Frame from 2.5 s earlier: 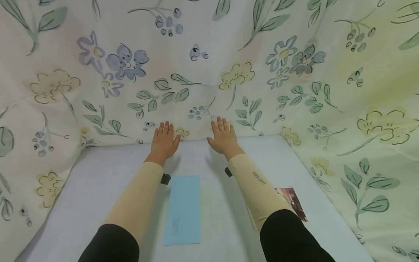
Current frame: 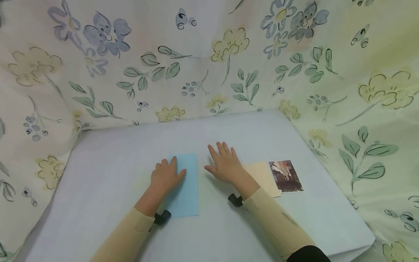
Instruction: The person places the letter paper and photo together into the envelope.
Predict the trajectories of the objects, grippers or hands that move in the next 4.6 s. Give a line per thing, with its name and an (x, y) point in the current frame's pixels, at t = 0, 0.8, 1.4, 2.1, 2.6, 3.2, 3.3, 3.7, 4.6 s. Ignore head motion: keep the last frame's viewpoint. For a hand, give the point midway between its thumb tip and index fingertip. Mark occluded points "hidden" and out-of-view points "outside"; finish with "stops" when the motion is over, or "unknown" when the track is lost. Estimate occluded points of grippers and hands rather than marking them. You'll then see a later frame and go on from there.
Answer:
light blue envelope: (184, 185) (183, 188) (176, 185) (168, 182) stops
cream letter paper: (261, 180) (261, 180) (255, 184) (250, 185) (247, 186) (242, 194) (242, 194) (240, 195) (236, 198)
left hand: (178, 164) (189, 186) (180, 191) (167, 190) (162, 191) (171, 185) stops
right hand: (206, 156) (230, 171) (248, 173) (251, 177) (250, 176) (251, 179) (250, 181) (250, 183) (246, 180)

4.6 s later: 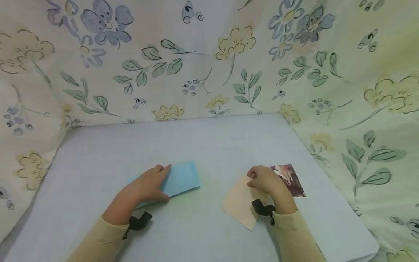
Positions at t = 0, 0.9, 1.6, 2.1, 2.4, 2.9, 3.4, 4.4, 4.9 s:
light blue envelope: (164, 184) (164, 182) (168, 183) (171, 182) (172, 182) (172, 181) (173, 182) stops
cream letter paper: (245, 202) (233, 184) (228, 174) (226, 173) stops
left hand: (169, 184) (168, 183) (172, 183) (175, 182) (176, 182) (176, 181) (176, 182) (181, 182) (181, 182)
right hand: (248, 182) (245, 168) (243, 163) (241, 165) (239, 165) (239, 167) (239, 169) (239, 171) (239, 166)

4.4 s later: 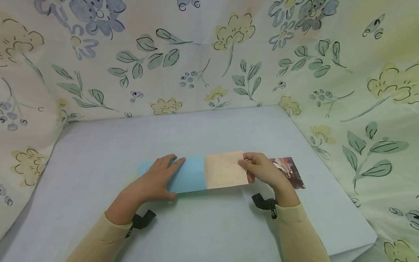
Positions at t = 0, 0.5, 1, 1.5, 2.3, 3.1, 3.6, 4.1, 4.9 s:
light blue envelope: (175, 176) (175, 176) (174, 173) (176, 173) (176, 174) (179, 176) (182, 179) (184, 178) (188, 182)
cream letter paper: (225, 170) (223, 168) (222, 166) (223, 167) (219, 168) (216, 173) (216, 179) hidden hidden
left hand: (180, 177) (179, 177) (179, 176) (181, 176) (181, 176) (185, 179) (188, 182) (191, 182) (195, 186)
right hand: (238, 166) (238, 160) (240, 162) (239, 162) (233, 166) (224, 173) (220, 176) (221, 181) (222, 191)

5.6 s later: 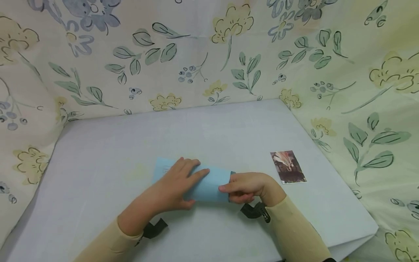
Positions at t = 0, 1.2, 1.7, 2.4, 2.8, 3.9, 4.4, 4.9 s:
light blue envelope: (194, 183) (177, 170) stops
glossy photo: (288, 167) (288, 167) (288, 167) (288, 167) (282, 167) (277, 170) (269, 170) (266, 166)
left hand: (201, 188) (184, 173) stops
right hand: (222, 195) (247, 154) (261, 152) (278, 153) (282, 155) (281, 155) (281, 155) (283, 152)

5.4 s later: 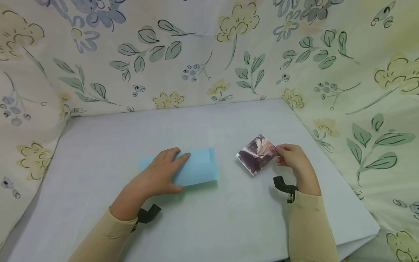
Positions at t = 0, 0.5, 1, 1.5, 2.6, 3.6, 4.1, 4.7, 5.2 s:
light blue envelope: (179, 168) (179, 168) (178, 167) (179, 166) (179, 166) (181, 168) (184, 169) (186, 170) (187, 170)
glossy photo: (257, 154) (250, 147) (240, 151) (234, 153) (228, 157) (225, 160) (225, 162) stops
left hand: (185, 171) (185, 171) (185, 170) (186, 169) (186, 169) (189, 170) (191, 172) stops
right hand: (276, 149) (268, 150) (259, 153) (254, 156) (247, 160) (240, 167) (236, 170) stops

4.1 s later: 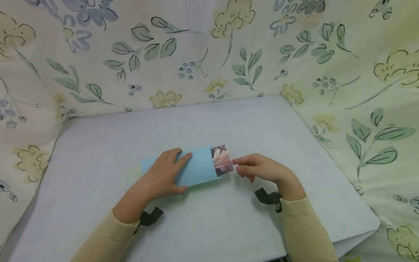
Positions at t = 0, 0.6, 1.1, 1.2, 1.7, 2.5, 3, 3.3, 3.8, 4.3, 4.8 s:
light blue envelope: (181, 169) (183, 170) (184, 170) (185, 170) (186, 171) stops
right hand: (233, 168) (233, 165) (234, 166) (233, 167) (229, 170) (227, 170) (224, 173) (223, 174) (221, 175) (221, 175) (226, 167)

